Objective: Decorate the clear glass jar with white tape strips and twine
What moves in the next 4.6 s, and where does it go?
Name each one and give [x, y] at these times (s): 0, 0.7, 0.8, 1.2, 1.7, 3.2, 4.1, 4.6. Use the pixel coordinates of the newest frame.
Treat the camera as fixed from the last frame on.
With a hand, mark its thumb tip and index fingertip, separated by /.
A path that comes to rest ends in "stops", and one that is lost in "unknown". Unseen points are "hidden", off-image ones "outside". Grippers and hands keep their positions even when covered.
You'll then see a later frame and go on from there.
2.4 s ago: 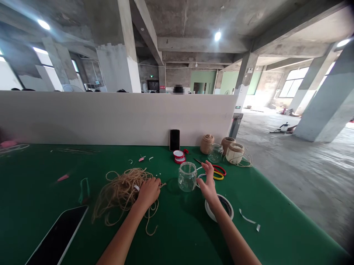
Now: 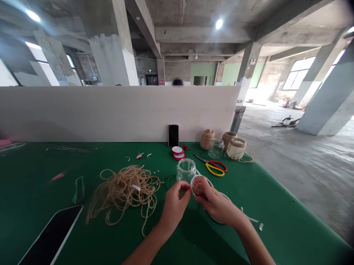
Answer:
thin white tape roll: [201, 188] [206, 178] [207, 175] [208, 166] [206, 166] [206, 166] [211, 165] [208, 163]
left hand: [190, 190]/[192, 189] [176, 174]/[177, 176] [176, 172]/[177, 175] [176, 170]/[176, 172] [176, 169]/[176, 171] [181, 170]/[188, 163] [180, 171]/[189, 171] [185, 171]/[189, 173]
right hand: [199, 197]/[196, 193] [203, 186]/[197, 173] [205, 180]/[199, 170] [204, 177]/[197, 170] [203, 176]/[198, 172] [201, 174]/[198, 171] [205, 175]/[201, 171] [203, 168]/[201, 165]

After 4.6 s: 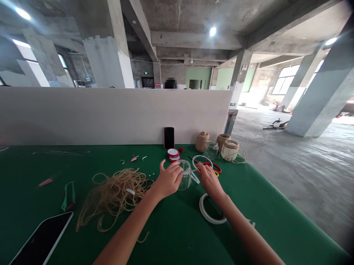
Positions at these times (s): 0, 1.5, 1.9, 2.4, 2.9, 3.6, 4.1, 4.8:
clear glass jar: [184, 176] [186, 175] [183, 179] stops
thin white tape roll: [202, 165] [201, 170] [199, 172] [194, 175] [196, 174] stops
left hand: [180, 174]/[184, 175] [183, 172]/[186, 175] [185, 175]/[180, 181] [183, 179]/[178, 179] [177, 177]/[180, 181] [181, 179]/[182, 180] [173, 178]/[178, 182] [178, 178]/[180, 180]
right hand: [198, 170]/[195, 167] [194, 171]/[193, 166] [193, 174]/[190, 167] [190, 176]/[186, 167] [189, 176]/[184, 164] [190, 178]/[184, 163] stops

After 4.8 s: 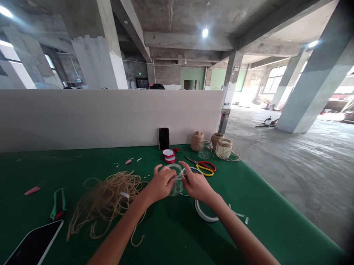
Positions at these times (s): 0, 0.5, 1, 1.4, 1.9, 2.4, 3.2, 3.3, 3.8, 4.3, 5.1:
right hand: [185, 180]/[180, 163] [185, 177]/[182, 162] [184, 176]/[182, 165] [185, 176]/[182, 161] [186, 175]/[181, 162] [184, 176]/[179, 162] [182, 175]/[177, 162] [181, 175]/[177, 161] [180, 175]/[175, 161] [180, 176]/[176, 162] [182, 180]/[180, 173]

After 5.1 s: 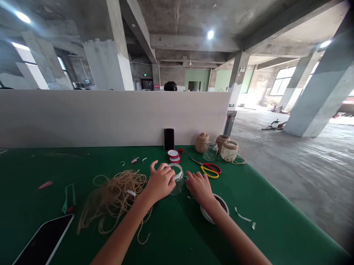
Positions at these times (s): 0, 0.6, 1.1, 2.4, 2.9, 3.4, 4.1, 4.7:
left hand: [172, 176]/[174, 179] [168, 176]/[167, 174] [166, 177]/[166, 180] stops
right hand: [188, 180]/[186, 174] [177, 177]/[174, 178] [174, 178]/[171, 181] stops

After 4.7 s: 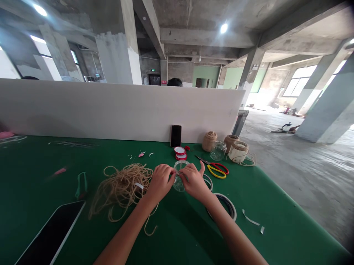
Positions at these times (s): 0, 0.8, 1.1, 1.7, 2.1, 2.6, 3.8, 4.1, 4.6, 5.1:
clear glass jar: [180, 177] [180, 177] [181, 177] [182, 179] [180, 180] [187, 187] [194, 191] [197, 192] [199, 191] [200, 192]
white tape backing strip: hidden hidden [171, 169] [164, 166] [163, 166] [164, 166] [160, 165] [155, 156] [173, 168] [172, 173]
left hand: [174, 174]/[175, 176] [171, 173]/[174, 176] [163, 168]/[164, 172] [153, 163]/[153, 169] [151, 163]/[151, 168] [147, 162]/[146, 167] [134, 161]/[133, 165] [131, 160]/[133, 163] [159, 172]/[166, 163] [204, 178]/[202, 190]
right hand: [182, 174]/[178, 177] [183, 174]/[179, 177] [186, 175]/[180, 176] [192, 172]/[184, 174] [179, 166]/[182, 181] [184, 168]/[193, 183] [197, 173]/[204, 190] [198, 172]/[198, 188] [219, 176]/[211, 175] [213, 181]/[210, 182]

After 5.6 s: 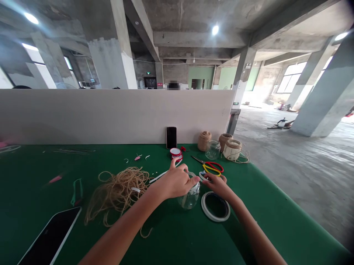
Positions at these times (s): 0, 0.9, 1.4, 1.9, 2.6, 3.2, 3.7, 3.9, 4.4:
clear glass jar: [190, 192] [190, 191] [190, 190] [190, 191] [188, 182] [190, 185] [180, 188] [175, 183] [175, 183]
thin white tape roll: [206, 177] [208, 178] [208, 179] [205, 180] [208, 177] [212, 169] [210, 171] [207, 176] [198, 195]
left hand: [198, 178]/[183, 195] [189, 189]/[191, 190] [188, 190]/[192, 188] [195, 182]/[188, 200] [198, 172]/[189, 170] [203, 180]/[195, 174] [188, 176]/[187, 177] [195, 190]/[200, 186] [193, 198]/[196, 193]
right hand: [204, 180]/[205, 181] [206, 179]/[207, 184] [206, 179]/[207, 184] [202, 178]/[204, 185] [211, 176]/[204, 175] [219, 168]/[214, 164] [217, 170]/[210, 164] [216, 184]/[208, 165] [204, 211]/[198, 190]

